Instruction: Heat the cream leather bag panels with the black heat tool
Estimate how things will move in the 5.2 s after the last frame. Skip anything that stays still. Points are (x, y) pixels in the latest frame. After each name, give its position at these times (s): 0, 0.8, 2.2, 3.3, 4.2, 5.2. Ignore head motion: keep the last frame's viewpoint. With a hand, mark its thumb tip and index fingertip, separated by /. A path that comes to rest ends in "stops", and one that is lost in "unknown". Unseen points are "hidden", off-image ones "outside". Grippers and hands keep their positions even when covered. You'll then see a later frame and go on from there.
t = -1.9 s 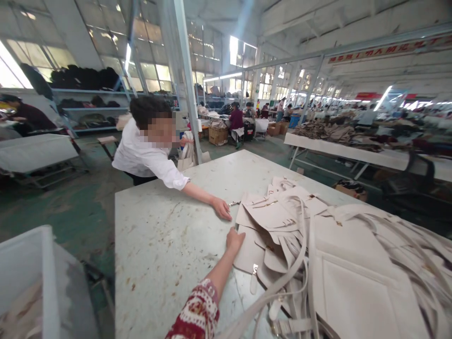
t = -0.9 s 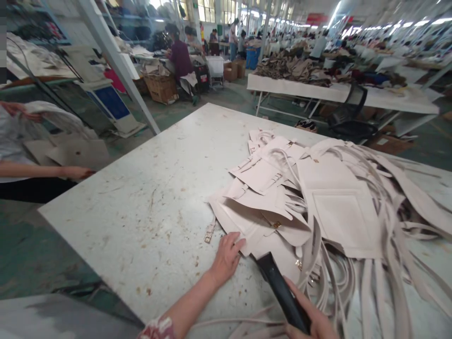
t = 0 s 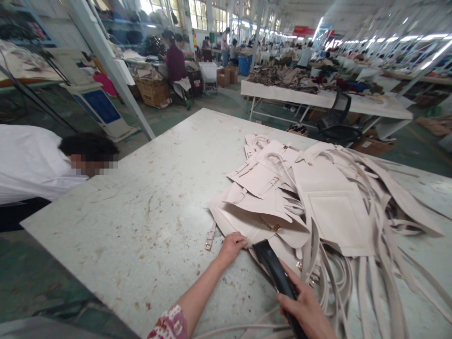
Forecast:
black heat tool: (279, 281) (277, 268) (310, 295) (324, 265) (328, 258) (276, 254)
cream leather panel with zipper: (251, 233) (246, 234) (260, 215) (251, 206) (258, 216) (256, 213)
left hand: (248, 242)/(250, 248) (247, 245)/(250, 246) (273, 231)/(275, 230) (275, 225)/(278, 228) (277, 222)/(273, 227) (281, 217)/(277, 214)
right hand: (279, 292)/(277, 260) (270, 269)/(274, 243) (315, 326)/(314, 284) (332, 289)/(313, 247) (331, 273)/(323, 240) (281, 286)/(280, 246)

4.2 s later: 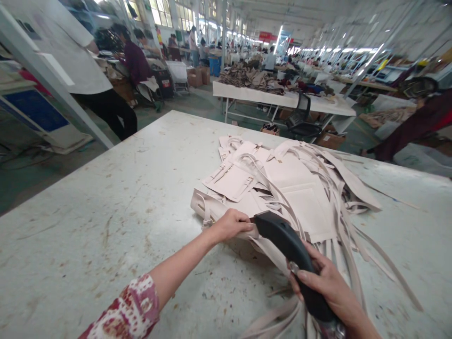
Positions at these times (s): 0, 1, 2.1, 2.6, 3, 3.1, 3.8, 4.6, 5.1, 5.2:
black heat tool: (297, 258) (250, 263) (273, 262) (300, 251) (279, 239) (276, 238) (272, 236) (287, 217) (278, 235) (281, 231)
cream leather panel with zipper: (237, 221) (234, 219) (214, 227) (211, 261) stops
cream leather panel with buckle straps: (251, 203) (251, 203) (251, 203) (251, 203) (229, 211) (225, 212) stops
left hand: (251, 228)/(248, 233) (255, 222)/(250, 220) (246, 226)/(249, 228) (252, 231)/(256, 235) unknown
right hand: (298, 275)/(293, 239) (257, 297)/(253, 253) (272, 294)/(273, 252) (295, 260)/(305, 237) (280, 251)/(281, 227) (276, 250)/(276, 226) (265, 230)/(269, 219) (280, 215)/(282, 208) (275, 239)/(269, 218) (275, 234)/(269, 216)

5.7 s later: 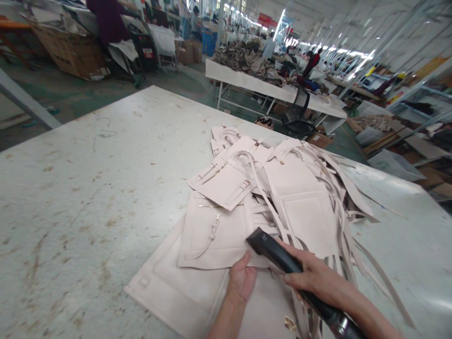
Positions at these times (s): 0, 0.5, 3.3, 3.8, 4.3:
black heat tool: (291, 267) (282, 256) hidden hidden outside
cream leather panel with zipper: (196, 299) (196, 299) (178, 290) (169, 291) (153, 312)
left hand: (249, 251)/(253, 244) (251, 251)/(247, 239) (139, 272)/(137, 263) (132, 265)/(135, 264) outside
right hand: (288, 277)/(274, 240) (269, 249)/(267, 224) unknown

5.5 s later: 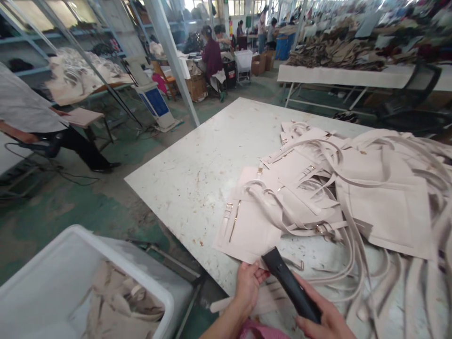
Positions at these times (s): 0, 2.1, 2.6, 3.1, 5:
black heat tool: (292, 287) hidden hidden (427, 337) hidden
cream leather panel with zipper: (253, 221) (262, 164) stops
cream leather panel with flap and clasp: (388, 202) (388, 202) (394, 195) (376, 227) (374, 238)
left hand: (260, 261)/(261, 254) (265, 191)/(266, 191) (362, 215)/(375, 210) (340, 256)/(351, 265) (359, 199)/(355, 197)

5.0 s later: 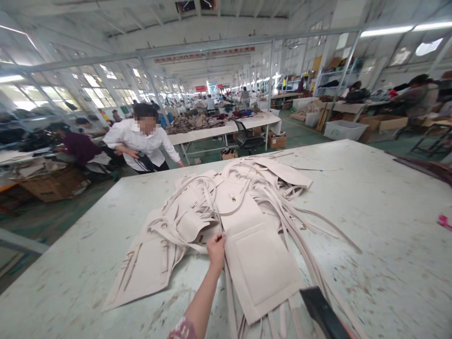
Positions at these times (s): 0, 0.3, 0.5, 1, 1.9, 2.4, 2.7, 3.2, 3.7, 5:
black heat tool: hidden (280, 287) (264, 283) (264, 287) (274, 298) (286, 292) (269, 297) (292, 305) (300, 323) (364, 336)
cream leather panel with flap and clasp: (258, 254) (266, 266) (265, 266) (273, 269) (266, 271) (265, 276) (266, 272) (263, 285) (276, 287) (173, 224)
left hand: (228, 236)/(227, 235) (241, 258)/(240, 249) (244, 264)/(244, 255) (248, 265)/(247, 258) (240, 272)/(235, 265) (239, 267)/(235, 263) (239, 269)/(234, 265) (246, 285)/(242, 274) (256, 293)/(252, 279) (181, 243)/(174, 240)

